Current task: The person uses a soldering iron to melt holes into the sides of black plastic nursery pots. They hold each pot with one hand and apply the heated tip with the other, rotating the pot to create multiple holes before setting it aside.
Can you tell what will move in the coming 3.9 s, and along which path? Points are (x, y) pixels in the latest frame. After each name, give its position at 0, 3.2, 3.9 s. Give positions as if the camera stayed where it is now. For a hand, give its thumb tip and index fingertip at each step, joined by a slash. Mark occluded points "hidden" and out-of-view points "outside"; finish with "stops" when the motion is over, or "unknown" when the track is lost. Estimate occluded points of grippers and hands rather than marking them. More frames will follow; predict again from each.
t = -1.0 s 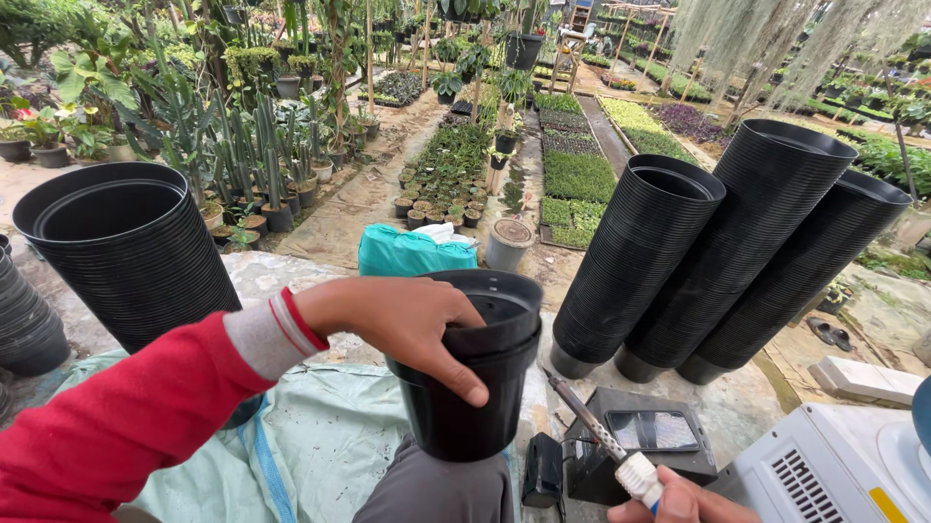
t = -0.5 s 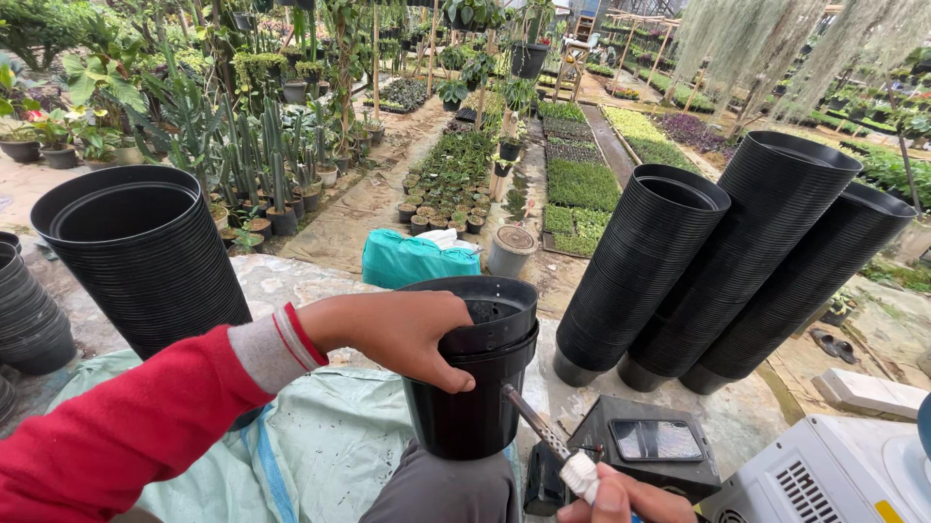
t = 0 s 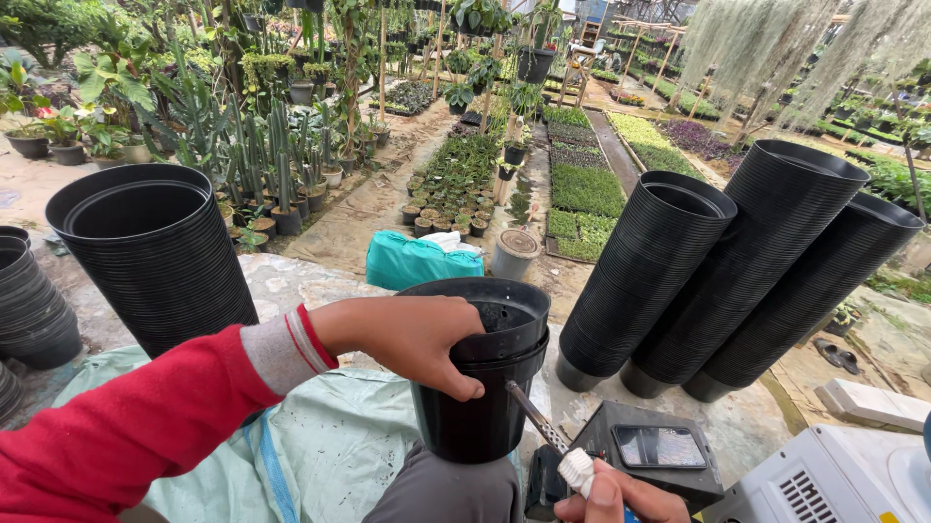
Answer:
soldering iron: (575, 466) (779, 519) outside
worn gray-black pot with holes: (480, 317) (432, 326) (469, 400)
black plastic nursery pot: (471, 405) (150, 202) (150, 202)
left hand: (474, 395)/(467, 369) (447, 374)/(445, 360) (474, 457)/(473, 441)
right hand: (613, 473)/(615, 472) (821, 513)/(815, 520) outside

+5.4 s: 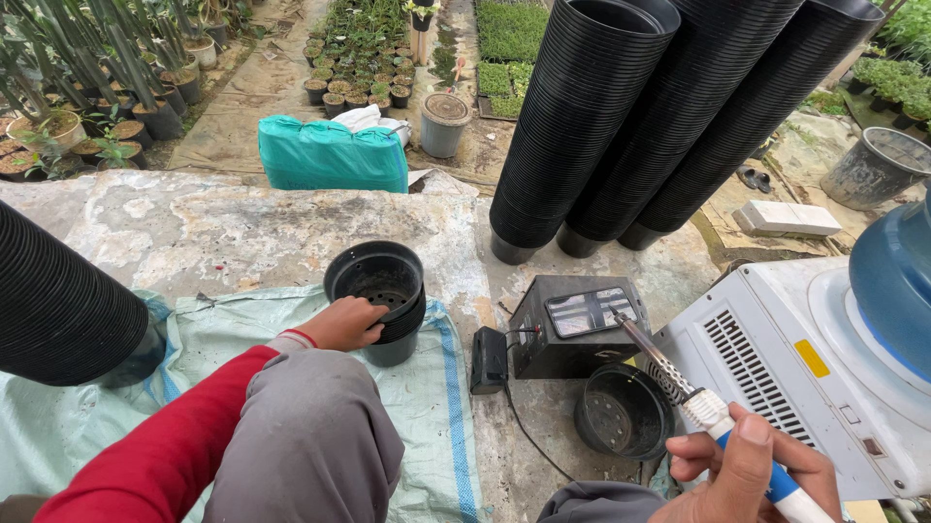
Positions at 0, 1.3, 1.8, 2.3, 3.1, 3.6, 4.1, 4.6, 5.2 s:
soldering iron: (704, 410) (701, 399) (709, 396) (704, 396) (744, 434) (742, 442) (630, 420) (495, 387) (474, 361)
worn gray-black pot with holes: (374, 285) (205, 176) (266, 211) (268, 213) (236, 211) (269, 221) (293, 216) (253, 217) (250, 212)
black plastic nursery pot: (393, 323) (247, 271) (183, 377) hidden (279, 318) (318, 329) hidden hidden hidden
left hand: (386, 328)/(382, 321) (172, 247)/(195, 222) (198, 266)/(230, 239) (241, 328)/(257, 252) (212, 254)/(218, 261) (267, 281)/(260, 257) (276, 314)/(286, 253) (271, 330)/(279, 243) (273, 330)/(276, 233)
right hand: (769, 412)/(757, 431) (768, 404)/(749, 422) (772, 406)/(758, 417) (773, 399)/(756, 405) (828, 459)/(781, 467) (826, 467)/(780, 472) (671, 438)/(677, 425) (525, 399)/(528, 376) (490, 370)/(501, 353)

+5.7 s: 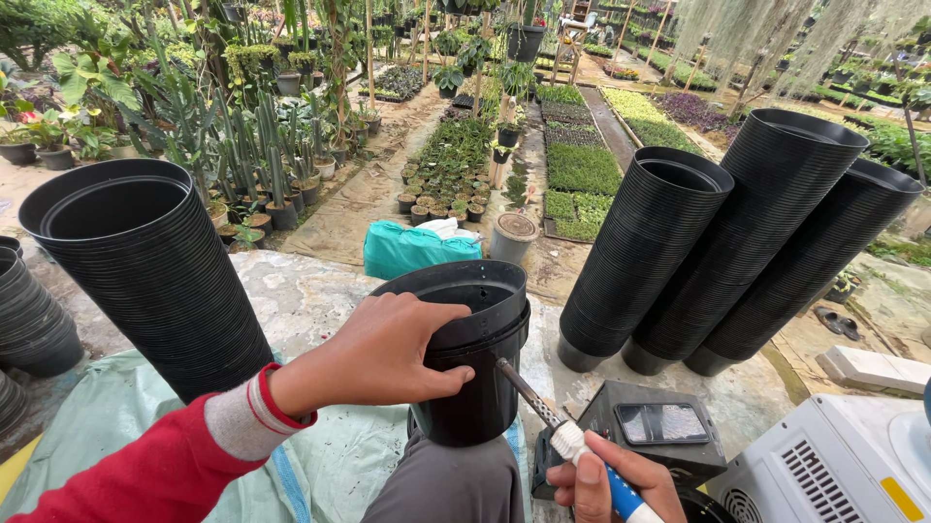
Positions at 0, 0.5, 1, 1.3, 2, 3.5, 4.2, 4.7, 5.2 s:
soldering iron: (569, 439) (569, 438) (568, 433) (577, 455) (666, 463) (591, 460) (597, 457) (584, 450) (671, 468)
worn gray-black pot with holes: (458, 298) (459, 298) (458, 299) (465, 303) (447, 296) (458, 313) (466, 317) (465, 317) (414, 303)
black plastic nursery pot: (465, 389) (466, 391) (470, 395) (473, 395) (440, 384) (467, 409) (476, 414) (474, 412) (419, 400)
left hand: (463, 376)/(465, 316) (464, 380)/(466, 317) (465, 386)/(469, 328) (453, 387)/(464, 333) (469, 356)/(434, 337) (457, 400)/(457, 363) (463, 414)/(466, 372) (455, 404)/(453, 372) (454, 343)/(417, 341)
right hand: (585, 446)/(589, 438) (586, 443)/(585, 433) (588, 439)/(589, 432) (609, 461)/(612, 447) (702, 467)/(694, 458) (625, 460)/(619, 458) (621, 452)/(614, 455) (615, 462)/(614, 447) (713, 478)/(705, 468)

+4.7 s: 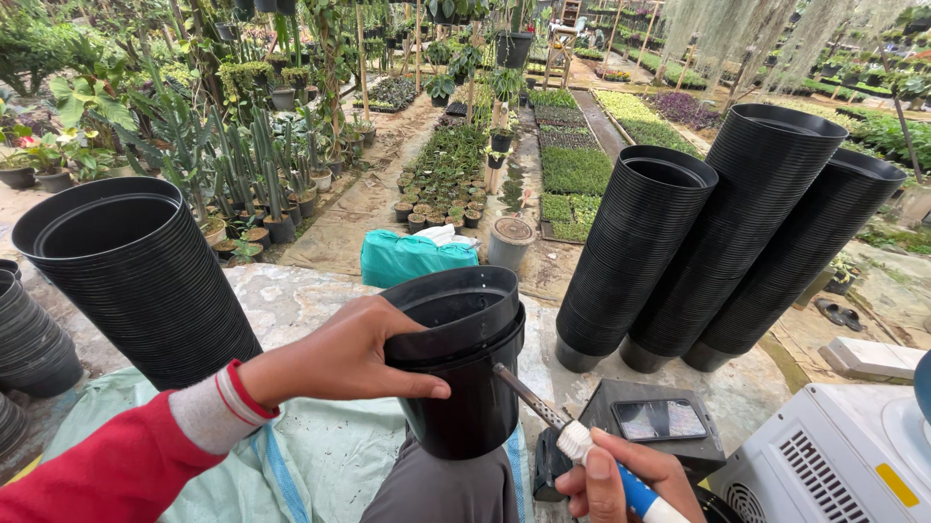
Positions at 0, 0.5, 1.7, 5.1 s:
soldering iron: (575, 440) (664, 457) (548, 449) (739, 450)
worn gray-black pot with holes: (448, 309) (400, 300) (405, 304) (271, 254)
black plastic nursery pot: (460, 402) (408, 394) (436, 402) (116, 209)
left hand: (439, 394)/(439, 364) (439, 336)/(405, 338) (426, 406)/(439, 357) (281, 288)/(273, 286)
right hand: (605, 451)/(605, 437) (705, 464)/(698, 456) (578, 452)/(582, 450) (769, 441)/(762, 442)

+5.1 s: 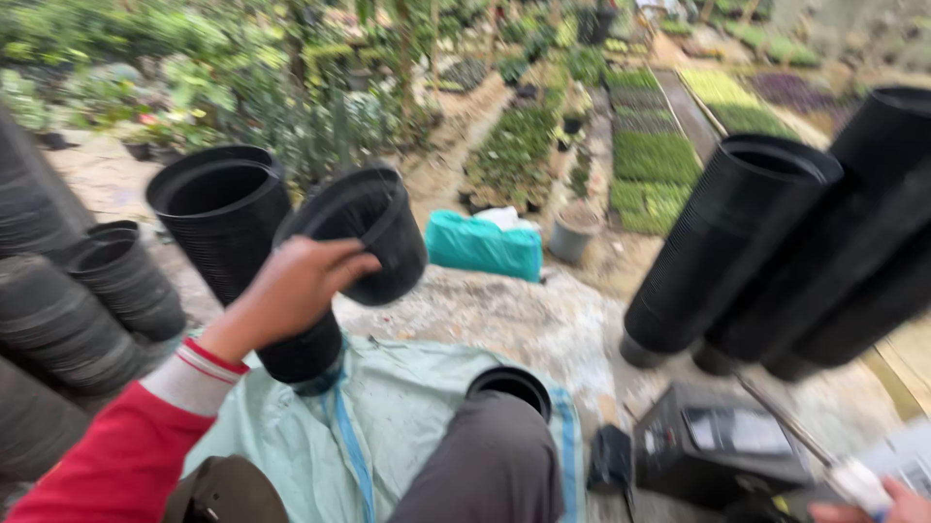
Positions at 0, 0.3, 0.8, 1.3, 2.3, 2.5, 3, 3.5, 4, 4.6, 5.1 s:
soldering iron: (855, 482) (781, 454) (800, 484) (789, 477) (784, 476) (784, 474) (778, 460) (759, 428) (744, 435) (689, 454) (658, 462)
worn gray-black pot with holes: (358, 232) (484, 355) (509, 401) (505, 385) (498, 350) (487, 346) (501, 292) (495, 267) (470, 267) (510, 294) (514, 286)
black plastic nursery pot: (509, 391) (509, 391) (509, 391) (548, 406) (550, 381) (536, 393) (554, 340) (489, 376) (409, 378) (483, 478) (527, 418)
left hand: (366, 266)/(358, 263) (493, 423)/(488, 415) (524, 459)/(522, 449) (512, 433)/(511, 422) (493, 401)/(497, 390) (491, 389)/(495, 368) (490, 331)/(483, 314) (484, 320)/(487, 290) (476, 352)/(489, 266) (502, 393)/(515, 335) (522, 378)/(526, 310)
right hand: (898, 477)/(887, 477) (821, 459)/(812, 471) (840, 486)/(834, 496) (826, 479)/(823, 488) (820, 479)/(817, 487) (818, 476)/(814, 483) (812, 464)/(803, 474) (797, 428)/(786, 430) (783, 445)/(777, 428) (729, 465)/(727, 453) (700, 470)/(695, 465)

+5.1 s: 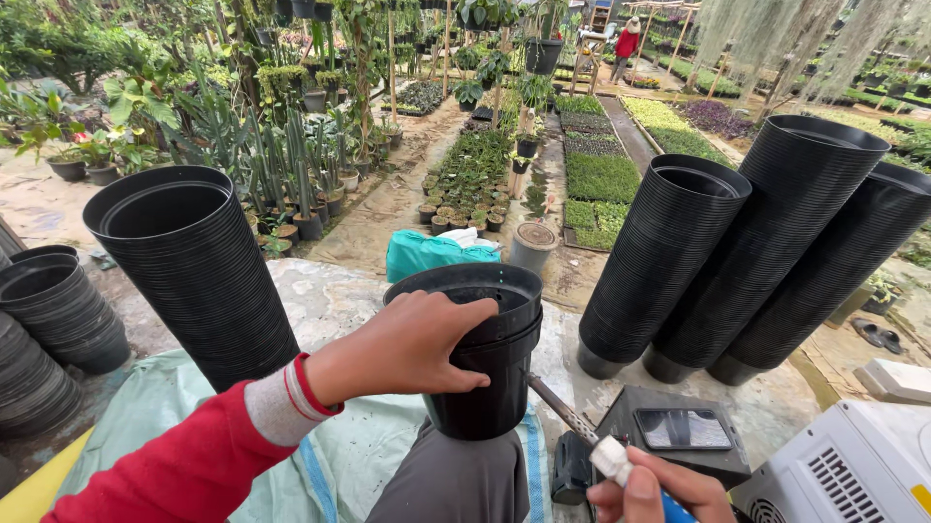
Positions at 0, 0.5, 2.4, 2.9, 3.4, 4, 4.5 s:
soldering iron: (610, 458) (589, 436) hidden hidden hidden (556, 429) (543, 415)
worn gray-black pot with holes: (471, 298) (468, 296) (443, 253) (416, 264) (424, 279) stops
black plastic nursery pot: (476, 391) (475, 388) (442, 319) (424, 350) (446, 363) (437, 377) (432, 374)
left hand: (481, 384)/(483, 320) (481, 382)/(478, 321) (439, 299)/(453, 263) (438, 301)/(424, 286) (429, 372)/(419, 335) (438, 373)/(448, 301) (438, 367)/(445, 294)
right hand: (645, 461)/(642, 458) (613, 436)/(610, 436) unknown

